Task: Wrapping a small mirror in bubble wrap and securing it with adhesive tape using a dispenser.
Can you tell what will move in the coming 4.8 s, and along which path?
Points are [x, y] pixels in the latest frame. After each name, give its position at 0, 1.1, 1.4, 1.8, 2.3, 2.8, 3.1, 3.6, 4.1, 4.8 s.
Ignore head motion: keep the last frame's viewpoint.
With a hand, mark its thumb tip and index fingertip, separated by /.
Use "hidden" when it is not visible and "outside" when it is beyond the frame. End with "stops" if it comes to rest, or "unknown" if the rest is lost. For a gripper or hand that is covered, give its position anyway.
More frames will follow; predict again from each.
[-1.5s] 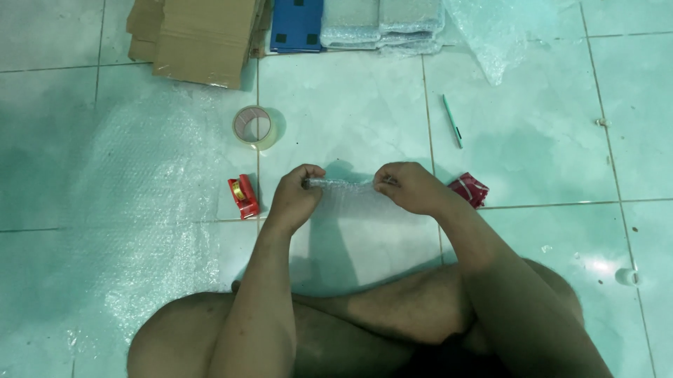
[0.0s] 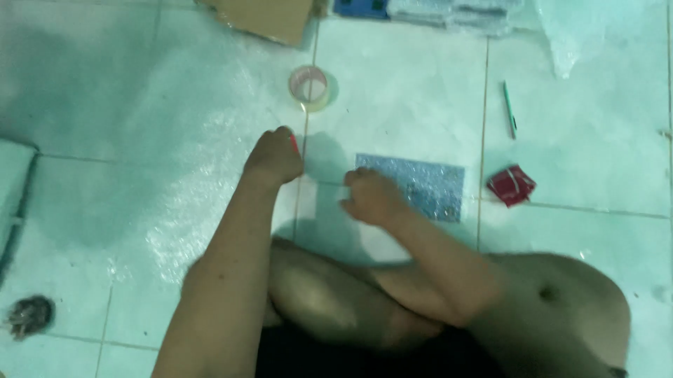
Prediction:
red tape dispenser: [292, 144] [404, 143] [413, 139] [406, 134] [402, 136] [339, 146] [347, 139] [336, 153] stops
left hand: [295, 165]/[286, 141] [397, 186]/[396, 110] [408, 166]/[409, 111] [404, 170]/[389, 102] [416, 157]/[387, 108] [343, 166]/[327, 125] [329, 169]/[339, 130] [364, 202]/[360, 200] [364, 195]/[364, 197] [358, 192]/[360, 193]
right hand: [346, 202]/[352, 185] [392, 189]/[413, 166] [414, 160]/[406, 168] [413, 169]/[405, 180] [404, 170]/[406, 171] [369, 212]/[358, 182] [374, 202]/[372, 170] [375, 204]/[375, 169] [393, 185]/[388, 183] [387, 206]/[394, 197]

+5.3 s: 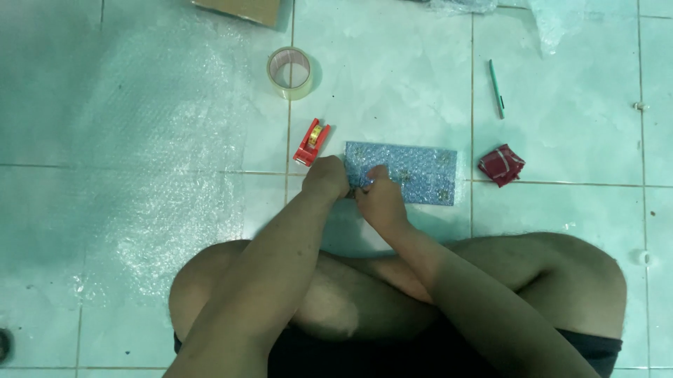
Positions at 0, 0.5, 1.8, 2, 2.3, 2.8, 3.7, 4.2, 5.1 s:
red tape dispenser: [312, 142] [312, 142] [365, 139] [376, 123] [374, 114] [370, 107] [329, 133] [306, 143] [310, 168]
left hand: [336, 182]/[334, 182] [334, 185]/[332, 183] [367, 160]/[358, 114] [379, 162]/[370, 89] [374, 142]/[372, 78] [369, 140]/[351, 72] [339, 160]/[322, 116] [332, 181]/[330, 130] [398, 218]/[391, 203]
right hand: [361, 191]/[371, 180] [370, 182]/[382, 173] [355, 174]/[361, 159] [376, 142]/[370, 144] [380, 133]/[372, 139] [375, 138]/[368, 151] [416, 159]/[421, 132] [436, 206]/[407, 172] [406, 208]/[396, 165]

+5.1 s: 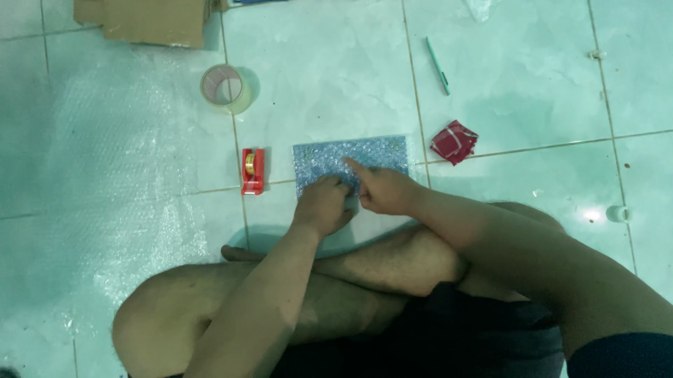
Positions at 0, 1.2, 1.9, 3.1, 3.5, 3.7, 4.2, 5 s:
left hand: [353, 209]/[347, 195] [350, 192]/[349, 193] [351, 192]/[351, 190] [353, 190]/[344, 159] stops
right hand: [365, 197]/[347, 155] [374, 193]/[349, 153] [373, 189]/[364, 133] [374, 195]/[371, 184] [375, 188]/[365, 171] [372, 190]/[365, 169] [367, 186]/[372, 175] [370, 189]/[369, 185]

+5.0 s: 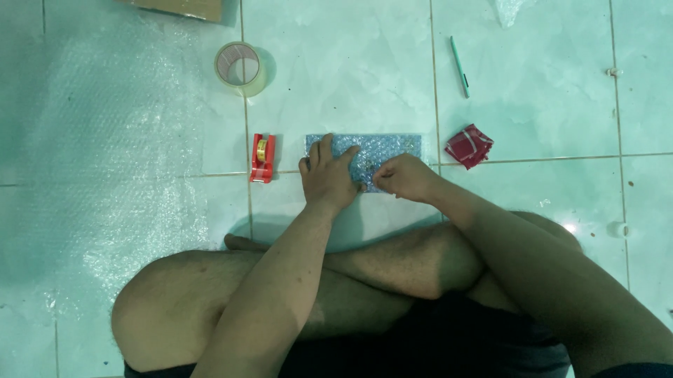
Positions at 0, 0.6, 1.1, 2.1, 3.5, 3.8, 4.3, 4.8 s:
blue-backed mirror in bubble wrap: [364, 163] [364, 160] [363, 159] [370, 172] [370, 159] [385, 156] [413, 209] [380, 211]
left hand: [364, 183]/[354, 149] [363, 181]/[354, 148] [362, 181]/[353, 146] [335, 163]/[334, 140] [350, 166]/[331, 128] [368, 170]/[340, 142] [400, 184]/[385, 161] [345, 169]/[349, 196]
right hand: [379, 183]/[377, 179] [376, 184]/[376, 168] [373, 185]/[379, 153] [398, 159]/[391, 138] [411, 159]/[424, 145] [425, 145]/[420, 133] [447, 189]/[440, 194] [408, 151]/[408, 178]

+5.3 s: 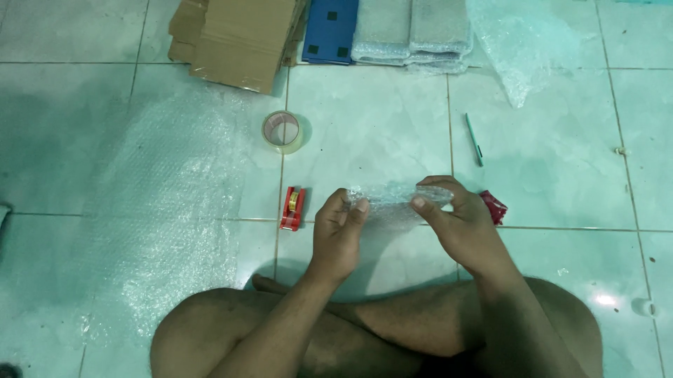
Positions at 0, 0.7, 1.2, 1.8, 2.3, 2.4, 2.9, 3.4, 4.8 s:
blue-backed mirror in bubble wrap: [391, 207] [385, 210] [391, 216] [392, 219] [397, 221] stops
red tape dispenser: [293, 208] [293, 208] [290, 195] [326, 193] [371, 179] [377, 177] [376, 182] [368, 179] [373, 178]
left hand: [369, 200]/[365, 217] [401, 217]/[374, 184] [301, 201]/[268, 189] [336, 200]/[313, 177] [368, 209]/[349, 156] [372, 221]/[354, 152] [383, 211]/[365, 150] [374, 211]/[341, 148] [381, 218]/[342, 149]
right hand: [416, 197]/[417, 198] [396, 215]/[396, 187] [402, 200]/[409, 180] [392, 197]/[409, 171] [374, 210]/[385, 187] [380, 211]/[387, 187] [388, 194]/[380, 203] [382, 209]/[373, 221] [381, 206]/[378, 218]

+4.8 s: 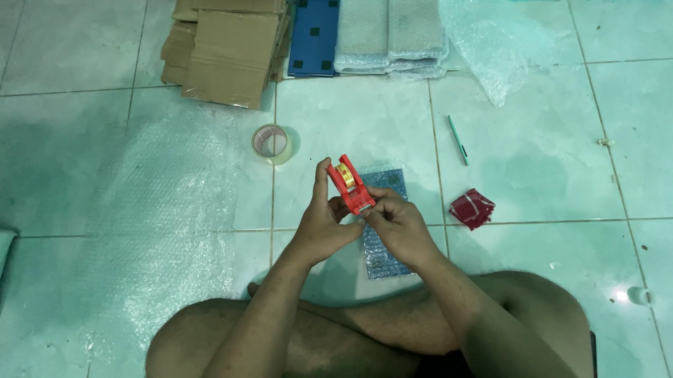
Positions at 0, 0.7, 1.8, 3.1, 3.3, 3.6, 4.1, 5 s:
blue-backed mirror in bubble wrap: [385, 224] [385, 224] [358, 235] [359, 254] [357, 254] [362, 249] [375, 264] [365, 268]
red tape dispenser: [350, 185] [346, 188] [278, 221] stops
left hand: [363, 223]/[325, 160] [361, 209]/[323, 171] [341, 202]/[336, 193] [341, 237]/[346, 236] [325, 254]/[343, 250] [328, 257]/[344, 263] [333, 277]/[350, 284] [349, 258]/[366, 240]
right hand: [365, 212]/[364, 223] [362, 213]/[368, 214] [384, 231]/[392, 161] [400, 226]/[456, 175] [394, 236]/[458, 212] [394, 242]/[459, 157] [402, 274]/[384, 184] [395, 263]/[395, 174]

